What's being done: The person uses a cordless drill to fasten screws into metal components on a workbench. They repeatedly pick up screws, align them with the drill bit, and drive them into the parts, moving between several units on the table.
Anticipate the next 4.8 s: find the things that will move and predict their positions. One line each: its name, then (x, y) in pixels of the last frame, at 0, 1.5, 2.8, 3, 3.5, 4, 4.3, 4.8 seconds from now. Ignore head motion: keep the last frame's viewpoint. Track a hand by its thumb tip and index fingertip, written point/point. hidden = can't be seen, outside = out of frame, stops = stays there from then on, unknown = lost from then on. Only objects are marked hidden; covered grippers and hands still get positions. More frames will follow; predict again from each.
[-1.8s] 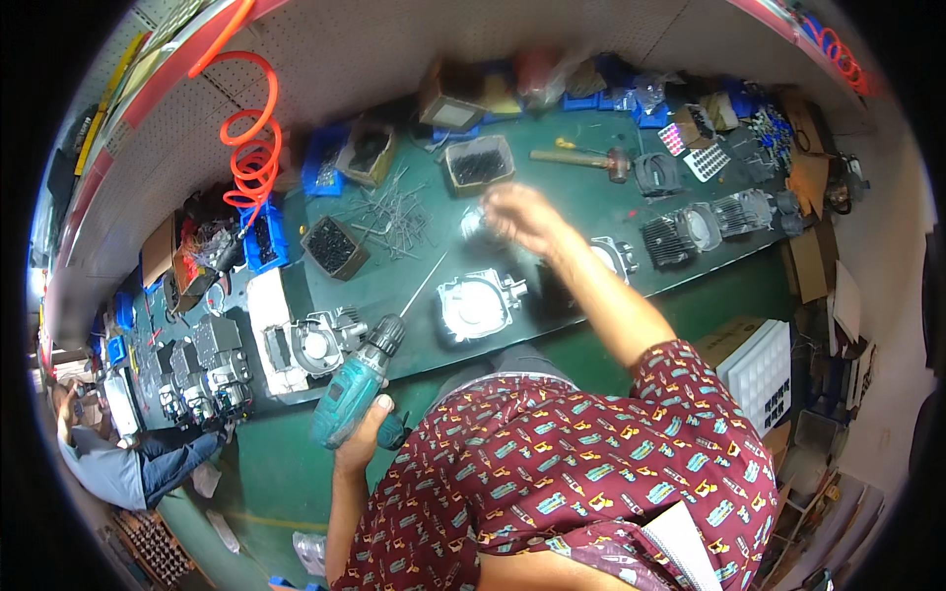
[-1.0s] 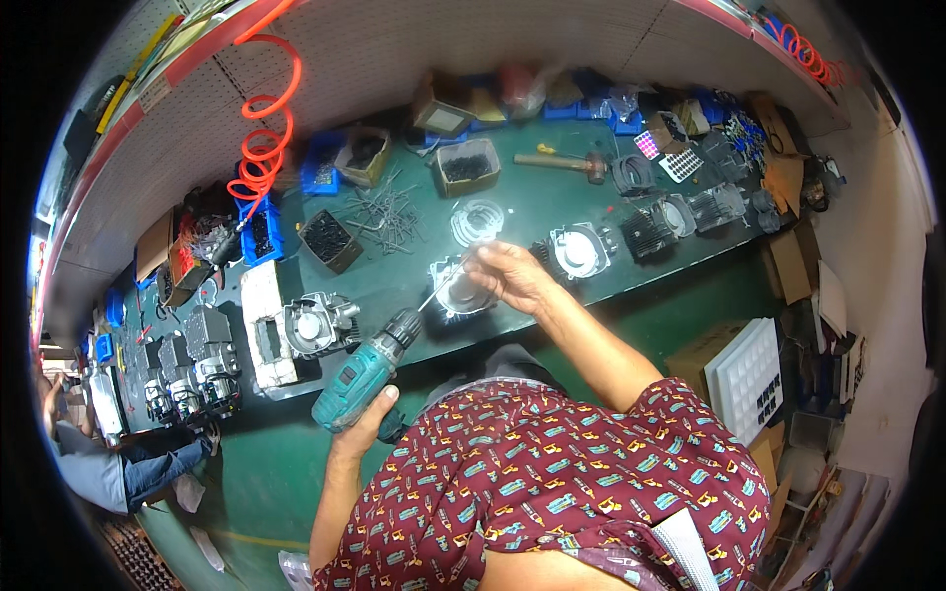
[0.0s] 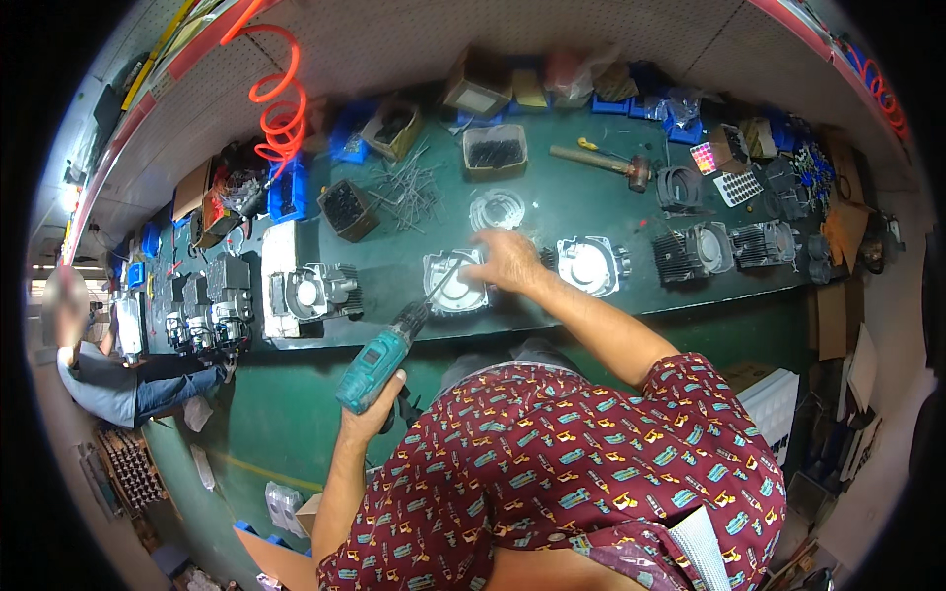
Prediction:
teal cordless drill: (375, 366) (415, 227) (340, 343) (338, 344) (328, 344) (350, 361) (371, 346) (396, 341)
left hand: (400, 375)/(393, 367) (421, 270)/(422, 241) (369, 362)/(363, 349) (366, 361)/(361, 350) (358, 372)/(355, 355) (366, 385)/(356, 366) (373, 369)/(365, 349) (380, 358)/(376, 345)
right hand: (468, 275)/(478, 241) (465, 294)/(468, 250) (478, 245)/(469, 237) (478, 243)/(466, 237) (481, 260)/(468, 256) (460, 263)/(465, 240) (458, 264)/(458, 250) (452, 264)/(452, 252)

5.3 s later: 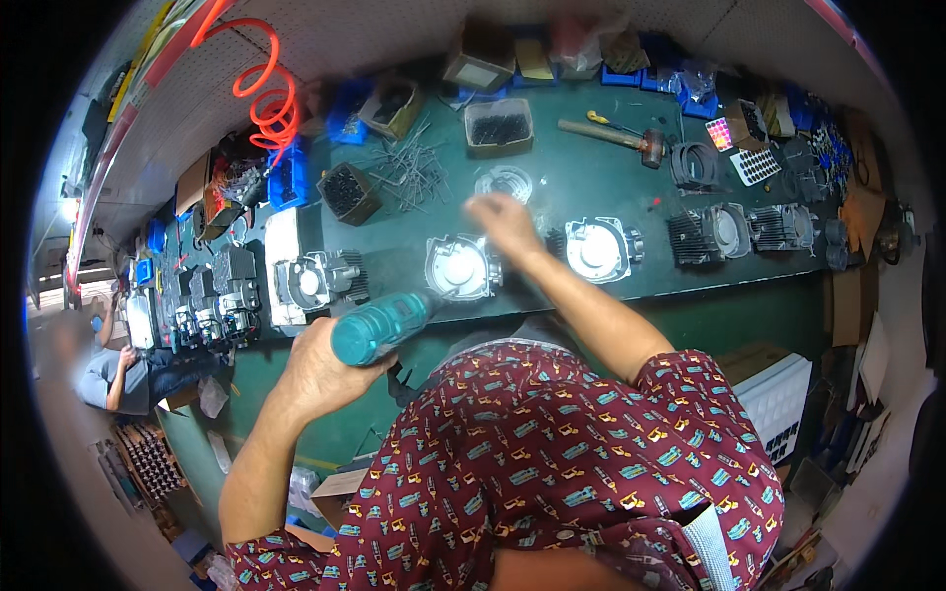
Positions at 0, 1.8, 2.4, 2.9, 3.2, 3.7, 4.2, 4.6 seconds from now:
teal cordless drill: (377, 328) (327, 354) (356, 315) (360, 280) (358, 296) (335, 345) (348, 362) (348, 371)
left hand: (391, 363)/(380, 334) (357, 375)/(349, 355) (363, 343)/(354, 317) (362, 313)/(358, 292) (364, 329)/(357, 305) (365, 357)/(357, 352) (373, 375)/(364, 367) (374, 381)/(364, 375)
right hand: (478, 209)/(475, 202) (469, 241)/(449, 221) (473, 252)/(455, 233) (471, 249)/(452, 233) (469, 256)/(453, 237) (497, 143)/(496, 138) (500, 141)/(500, 135) (502, 135)/(502, 130)

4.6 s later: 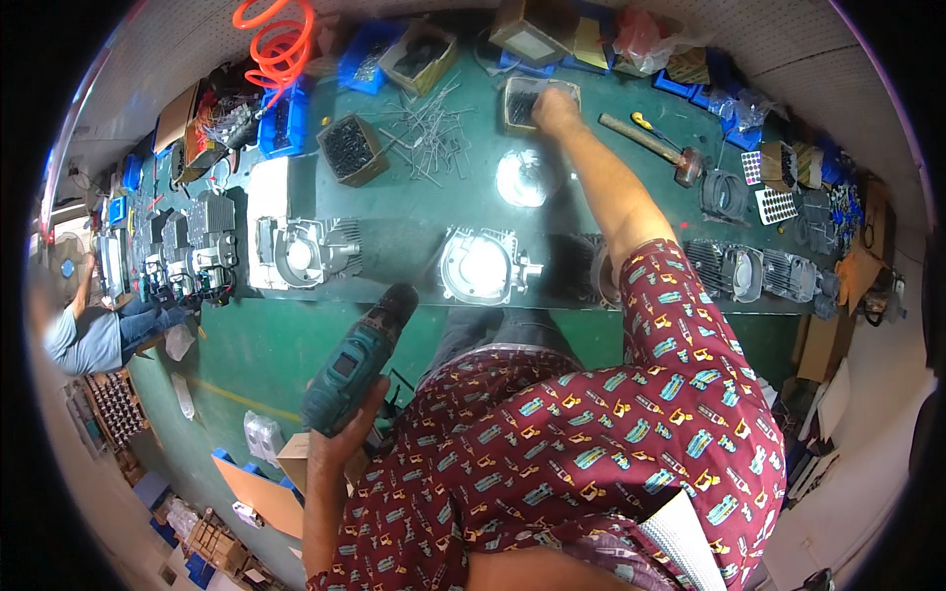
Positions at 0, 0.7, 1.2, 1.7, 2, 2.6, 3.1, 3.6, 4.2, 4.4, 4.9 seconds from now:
teal cordless drill: (352, 372) (350, 343) (349, 341) (336, 343) (376, 347) (471, 309) (468, 302) (390, 280) (439, 209) (440, 223) (350, 313)
small black screw: hidden (521, 222) (536, 235) (514, 264) hidden hidden hidden hidden hidden hidden hidden
left hand: (382, 385)/(370, 377) (385, 364)/(379, 340) (386, 366)/(378, 334) (371, 372)/(365, 344) (400, 372)/(395, 350) (445, 341)/(445, 313) (445, 339)/(444, 309) (403, 323)/(415, 282) (427, 264)/(451, 224) (430, 273)/(462, 227) (390, 342)/(378, 309)
right hand: (539, 110)/(539, 104) (538, 218)/(536, 200) (553, 242)/(547, 221) (539, 245)/(536, 217) (514, 248)/(513, 221) (513, 243)/(501, 221) (510, 239)/(497, 218) (509, 238)/(495, 218) (506, 237)/(493, 216) (504, 238)/(494, 214) (500, 247)/(496, 218)

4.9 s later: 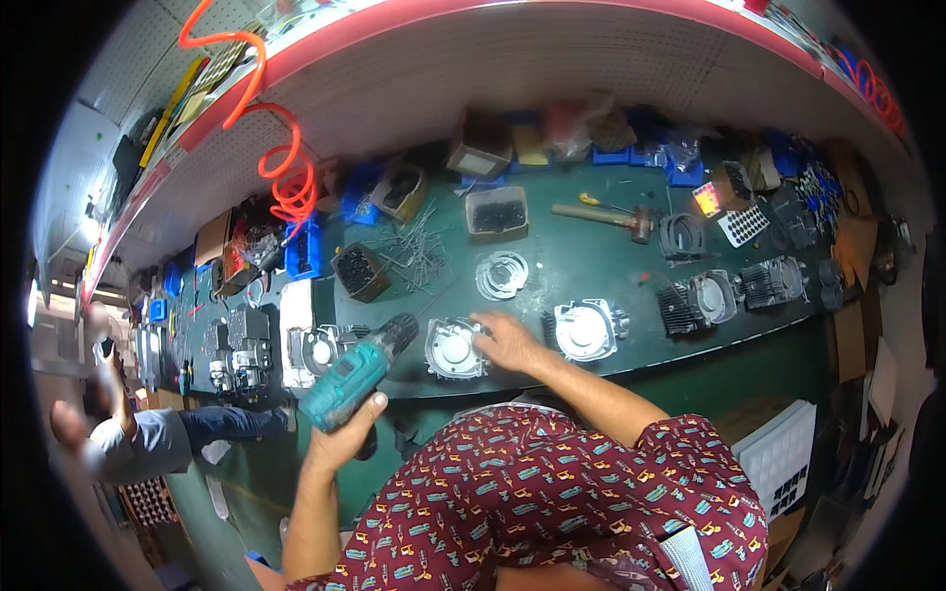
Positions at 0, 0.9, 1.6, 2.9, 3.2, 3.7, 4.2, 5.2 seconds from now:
teal cordless drill: (350, 380) (357, 455) (341, 435) (487, 402) (463, 396) (460, 366) (474, 346) (581, 285)
left hand: (380, 401)/(372, 378) (384, 461)/(379, 452) (366, 448)/(361, 436) (526, 421)/(514, 399) (502, 424)/(494, 401) (484, 393)/(477, 391) (499, 377)/(497, 356) (562, 329)/(560, 297)
right hand: (478, 336)/(474, 314) (495, 237)/(500, 218) (497, 190)/(495, 191) (646, 288)/(628, 284) (634, 305)/(617, 307) (575, 369)/(587, 334) (570, 368)/(581, 331) (566, 366)/(578, 334)

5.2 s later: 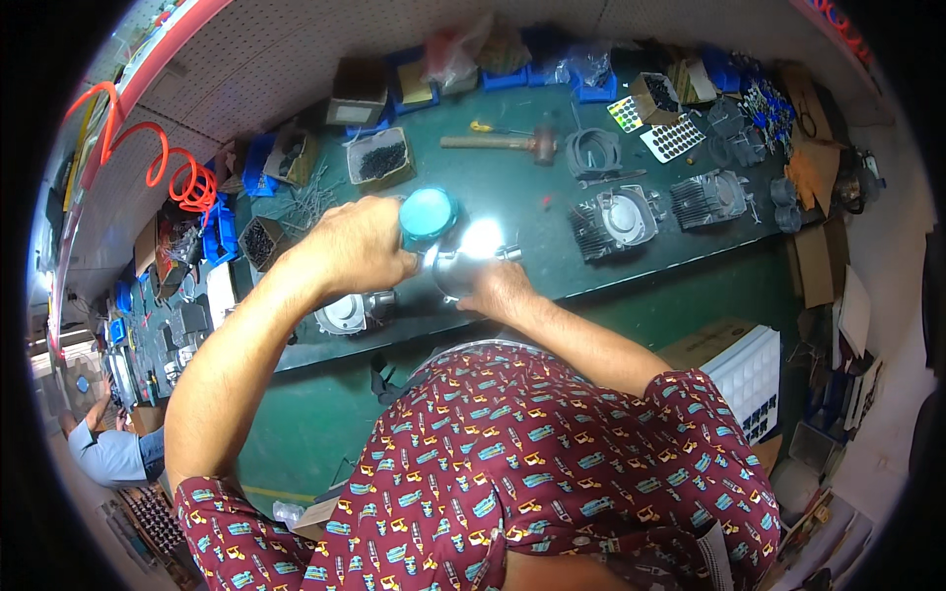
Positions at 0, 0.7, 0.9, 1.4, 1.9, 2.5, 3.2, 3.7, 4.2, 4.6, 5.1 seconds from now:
teal cordless drill: (429, 219) (335, 334) (333, 335) (327, 343) (323, 359) (366, 395) (374, 334) (388, 275) (396, 246) (381, 252) (355, 362)
small black screw: hidden hidden (484, 244) (472, 254) (461, 252) (447, 254) hidden hidden hidden hidden hidden
left hand: (410, 269)/(408, 235) (366, 357)/(360, 338) (363, 358)/(358, 345) (354, 367)/(356, 349) (351, 379)/(351, 363) (407, 401)/(399, 392) (408, 354)/(394, 326) (394, 304)/(376, 274) (386, 282)/(374, 263) (380, 290)/(368, 273) (398, 364)/(379, 350)
right hand: (464, 303)/(474, 268) (497, 241)/(490, 247) (489, 240)/(485, 248) (480, 255)/(468, 251) (464, 259)/(453, 255) (443, 234)/(447, 249) (471, 256)/(461, 237) (469, 259)/(456, 242) (469, 259)/(457, 242) (474, 234)/(464, 229) (466, 212)/(463, 218)

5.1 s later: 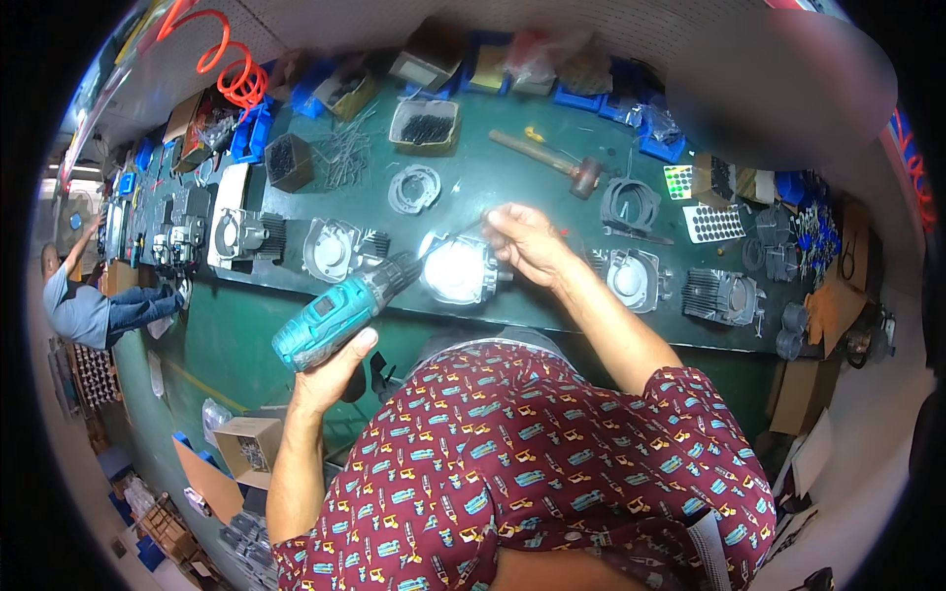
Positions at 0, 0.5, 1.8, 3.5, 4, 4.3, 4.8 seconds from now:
teal cordless drill: (331, 319) (312, 350) (329, 341) (370, 337) (366, 331) (335, 335) (303, 347)
small black screw: (482, 219) (450, 233) hidden hidden hidden hidden hidden
left hand: (370, 337)/(358, 315) (350, 362)/(346, 350) (351, 366)/(338, 348) (351, 351)/(339, 333) (357, 351)/(345, 328) (352, 366)/(342, 337) (337, 366)/(328, 347)
right hand: (494, 216)/(488, 219) (460, 228)/(456, 234) (453, 279)/(422, 254) (445, 276)/(417, 255) (443, 277)/(415, 257) (438, 273)/(411, 237) (452, 231)/(449, 240)

